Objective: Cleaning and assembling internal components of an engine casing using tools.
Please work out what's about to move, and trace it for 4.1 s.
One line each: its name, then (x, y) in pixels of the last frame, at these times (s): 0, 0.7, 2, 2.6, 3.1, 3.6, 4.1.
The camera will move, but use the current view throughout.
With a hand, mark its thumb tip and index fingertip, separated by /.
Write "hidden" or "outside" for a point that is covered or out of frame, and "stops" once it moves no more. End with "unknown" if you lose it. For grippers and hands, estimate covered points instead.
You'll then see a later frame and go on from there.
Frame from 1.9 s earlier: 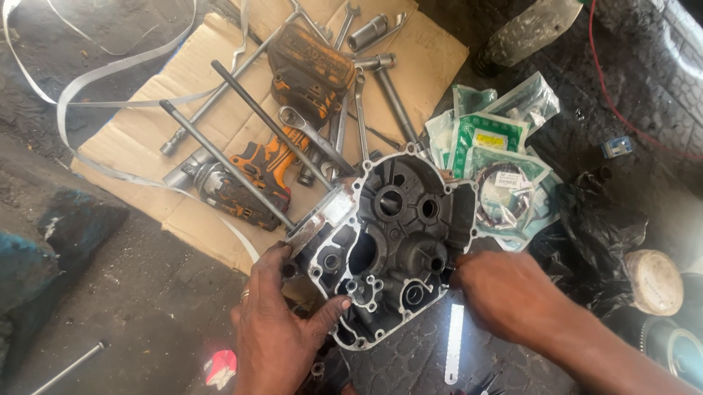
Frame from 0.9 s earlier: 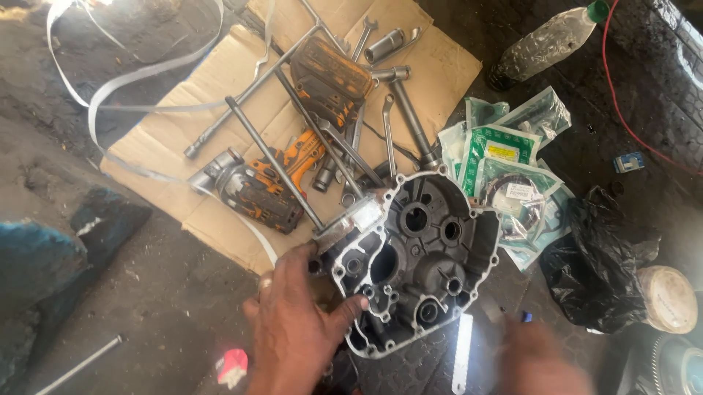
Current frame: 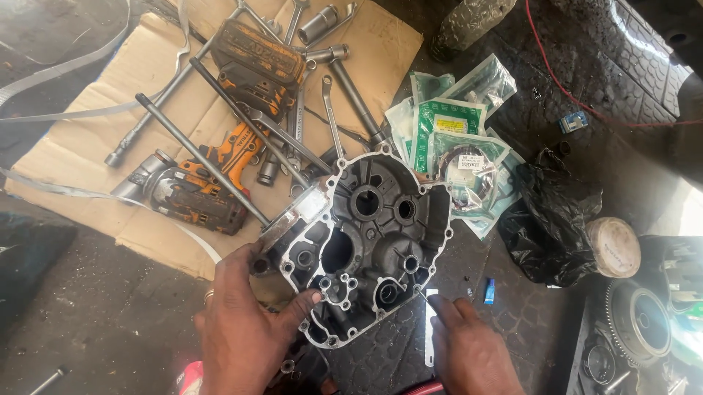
metal engine casing with long studs: (362, 248) (360, 249) (355, 248) (345, 244) (353, 233) (382, 249) (440, 256)
small green-handled screwdriver: (433, 307) hidden hidden (427, 315) (439, 308) (449, 302) (502, 192)
left hand: (322, 293)/(252, 244) (321, 293)/(252, 240) (307, 299)/(246, 247) (294, 292)/(243, 236) (265, 242)/(221, 222) (302, 177)/(287, 181) (381, 191)/(370, 192)
right hand: (436, 323)/(433, 292) (431, 290)/(425, 288) (454, 348)/(450, 339) (427, 322)/(426, 303) unknown

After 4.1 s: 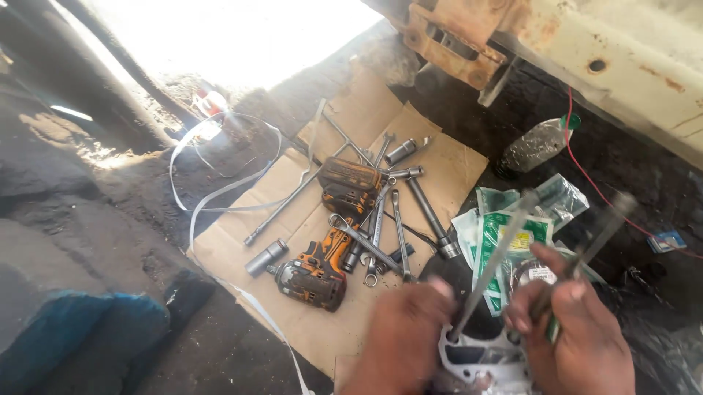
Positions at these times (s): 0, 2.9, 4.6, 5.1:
metal engine casing with long studs: (494, 357) (490, 340) (516, 358) (465, 350)
small green-handled screwdriver: (556, 302) (562, 295) (577, 285) (529, 281)
left hand: (437, 292)/(430, 291) (253, 369)/(241, 367) unknown
right hand: (567, 279)/(534, 256) (551, 279)/(520, 266) (571, 271)/(534, 263) (504, 281)/(488, 262)

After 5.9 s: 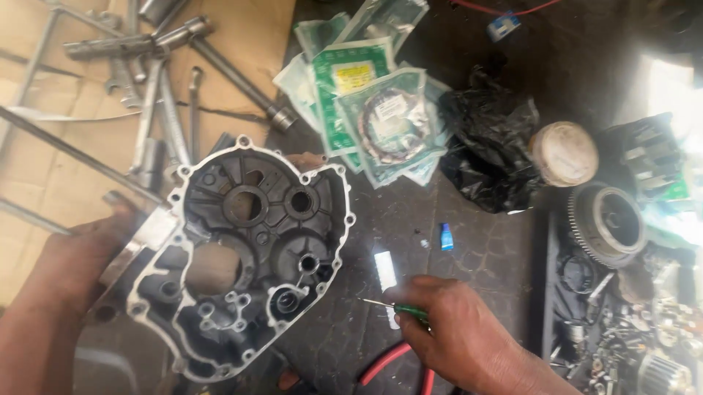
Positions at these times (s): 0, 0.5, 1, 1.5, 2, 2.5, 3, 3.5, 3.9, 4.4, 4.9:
metal engine casing with long studs: (236, 258) (240, 246) (239, 247) (241, 245) (246, 245) (247, 248) (253, 249) (250, 254) (249, 252) (249, 242) (249, 242)
small green-handled screwdriver: (406, 311) (400, 313) (386, 261) (362, 297) (338, 303) (334, 291) (335, 294) (378, 271) (324, 342) stops
red-handled pliers: (409, 360) (409, 360) (409, 360) (409, 360) (409, 360) (409, 360) (409, 360) (409, 360) (417, 346) (446, 337) (364, 345)
left hand: (129, 201)/(157, 229) (134, 212)/(145, 230) (125, 214)/(76, 227) (131, 215)/(80, 230) (129, 217)/(79, 229) (135, 218)/(87, 229) (163, 231)/(83, 232) (164, 233)/(89, 232) (170, 227)/(103, 229) (346, 318)/(322, 300) (395, 336)/(377, 300)
right hand: (403, 321)/(390, 300) (398, 329)/(387, 304) (385, 277)/(387, 257) (363, 311)/(365, 293) (339, 326)/(346, 309) (329, 316)/(336, 296) (321, 306)/(327, 283) (395, 235)/(384, 240) (398, 337)/(410, 318) (460, 355)/(467, 337) (416, 320)/(399, 306)

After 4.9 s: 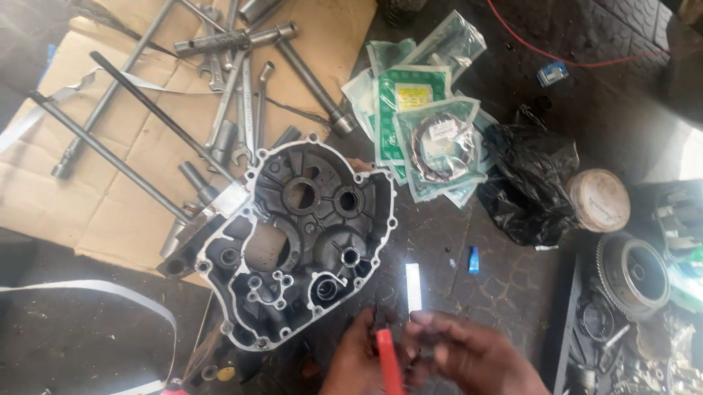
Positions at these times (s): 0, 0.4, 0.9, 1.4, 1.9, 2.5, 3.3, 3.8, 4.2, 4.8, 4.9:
red-handled pliers: (388, 351) (425, 327) (398, 298) (387, 290) (378, 280) (360, 304) (393, 307) (415, 326) (441, 306) (423, 300) (412, 307)
left hand: (411, 350)/(395, 314) (408, 373)/(390, 319) (237, 269)/(217, 242) (241, 269)/(224, 246) (243, 270)/(229, 254) (288, 288)/(264, 253) (291, 291)/(267, 253) (386, 364)/(373, 367) (356, 328)/(353, 295) (315, 263)/(288, 233) (314, 262)/(287, 234)
right hand: (438, 336)/(420, 321) (409, 333)/(400, 307) (377, 305)/(384, 291) (379, 297)/(384, 291) (365, 290)/(370, 280) (358, 267)/(358, 284) (400, 268)/(390, 281) (474, 332)/(416, 315) (409, 330)/(398, 313) (388, 317)/(388, 289) (384, 320)/(384, 294)

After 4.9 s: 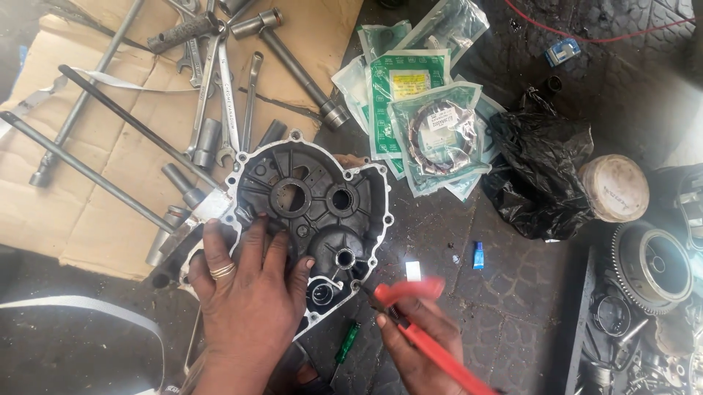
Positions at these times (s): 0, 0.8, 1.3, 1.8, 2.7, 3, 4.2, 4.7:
metal engine casing with long studs: (283, 237) (277, 238) (278, 239) (279, 239) (269, 246) (273, 245) (273, 237) (273, 238)
red-handled pliers: (406, 312) (378, 335) (379, 304) (384, 295) (377, 296) (361, 314) (402, 291) (397, 289)
left hand: (307, 262)/(280, 233) (303, 261)/(276, 236) (303, 260)/(276, 236) (313, 269)/(278, 238) (326, 317)/(290, 256) (321, 303)/(293, 251) (332, 314)/(296, 251) (335, 315)/(295, 251)
right hand: (382, 320)/(383, 292) (368, 325)/(365, 296) (364, 306)/(358, 279) (364, 303)/(361, 274) (359, 306)/(353, 277) (369, 327)/(366, 299) (368, 300)/(367, 276) (367, 300)/(362, 276)

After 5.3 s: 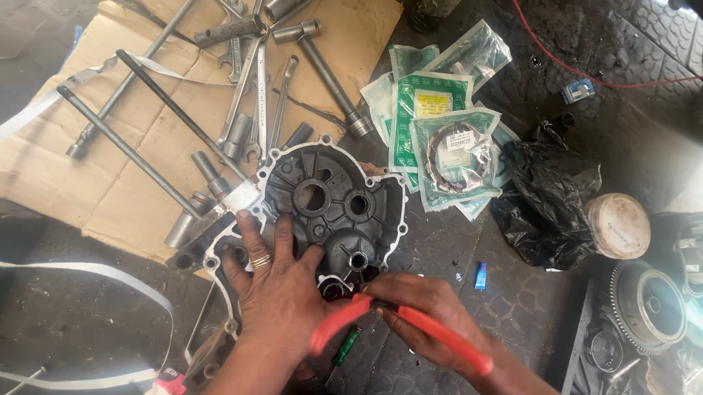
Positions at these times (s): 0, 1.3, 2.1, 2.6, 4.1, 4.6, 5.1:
red-handled pliers: (384, 316) (441, 333) (395, 335) (399, 313) (402, 327) (387, 297) (400, 301)
left hand: (367, 304)/(321, 256) (353, 313)/(319, 249) stops
right hand: (380, 312)/(367, 288) (421, 332)/(414, 308) (382, 326)/(383, 299) (378, 309)/(376, 283) (379, 311)/(379, 289) (370, 298)/(373, 282) (380, 298)/(385, 280)

